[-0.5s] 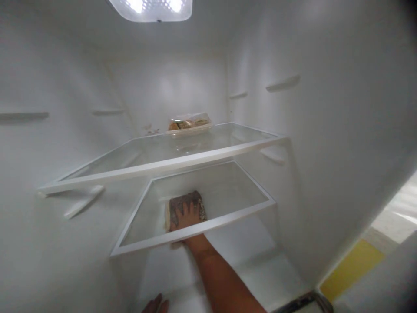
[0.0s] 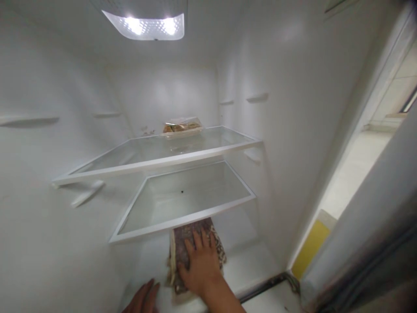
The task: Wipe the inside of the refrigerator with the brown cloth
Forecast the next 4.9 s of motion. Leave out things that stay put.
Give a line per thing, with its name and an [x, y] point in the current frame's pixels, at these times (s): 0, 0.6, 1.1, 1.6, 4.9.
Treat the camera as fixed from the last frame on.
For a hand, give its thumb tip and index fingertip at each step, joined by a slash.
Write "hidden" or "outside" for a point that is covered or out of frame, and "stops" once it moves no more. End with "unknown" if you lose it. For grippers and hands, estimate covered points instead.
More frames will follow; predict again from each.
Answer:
brown patterned cloth: [195, 252] [217, 212] [172, 257] [232, 230] [163, 259]
right hand: [177, 264]/[186, 239] [203, 217]/[207, 202] [146, 292]/[157, 260] [219, 230]/[224, 215] [135, 299]/[144, 266]

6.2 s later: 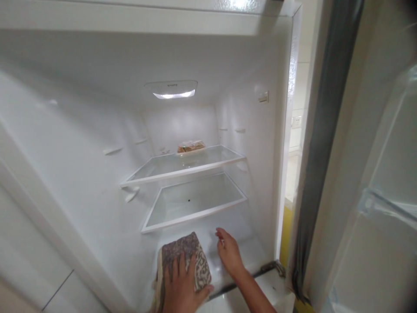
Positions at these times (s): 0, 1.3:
brown patterned cloth: [182, 265] [160, 229]
left hand: [201, 283]/[191, 255] [167, 248]/[171, 235]
right hand: [220, 241]/[215, 230] [238, 238]/[233, 231]

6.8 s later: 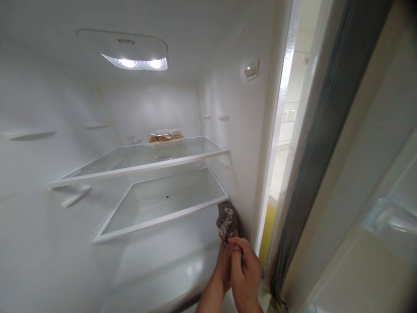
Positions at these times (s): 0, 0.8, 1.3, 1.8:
brown patterned cloth: [227, 223] [200, 234] [200, 202] [200, 184]
left hand: [237, 240]/[237, 235] [191, 226]/[198, 222] unknown
right hand: [236, 248]/[228, 243] [220, 242]/[217, 230] [216, 240]/[210, 233] [215, 242]/[209, 235]

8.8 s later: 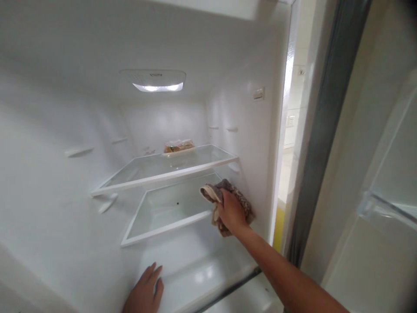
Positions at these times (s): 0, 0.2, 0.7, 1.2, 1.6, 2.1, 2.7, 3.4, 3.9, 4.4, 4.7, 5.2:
brown patterned cloth: [227, 205] [214, 209] [165, 219] [221, 204] [170, 228] [214, 216] [221, 207] [163, 210] [218, 198] [218, 202] [213, 190] [166, 198]
left hand: [159, 281]/[161, 268] [158, 281]/[161, 268] [157, 283]/[161, 270] [157, 281]/[161, 269] [157, 282]/[163, 272] [157, 283]/[161, 270] [146, 279]/[154, 259] [159, 249]/[148, 230] [154, 244]/[148, 231] stops
right hand: [220, 202]/[218, 192] [197, 208]/[197, 202] [141, 239]/[149, 212] [206, 206]/[213, 194] [140, 257]/[155, 222] [201, 221]/[208, 204] [205, 204]/[208, 195] [142, 214]/[146, 202] [206, 193]/[206, 188] [204, 201]/[209, 191] [200, 188]/[203, 181] [151, 201]/[154, 191]

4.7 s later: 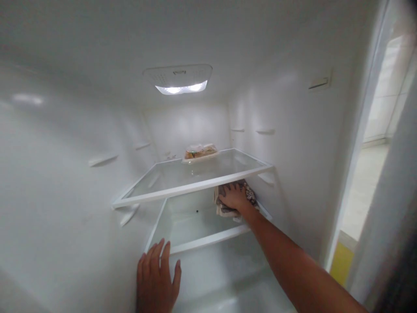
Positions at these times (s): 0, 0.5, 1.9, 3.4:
brown patterned cloth: [235, 199] [185, 205] hidden [244, 220]
left hand: [174, 259]/[169, 243] [176, 261]/[168, 245] [174, 261]/[171, 240] [167, 266]/[168, 245]
right hand: [221, 196]/[224, 189] [170, 208]/[173, 197] unknown

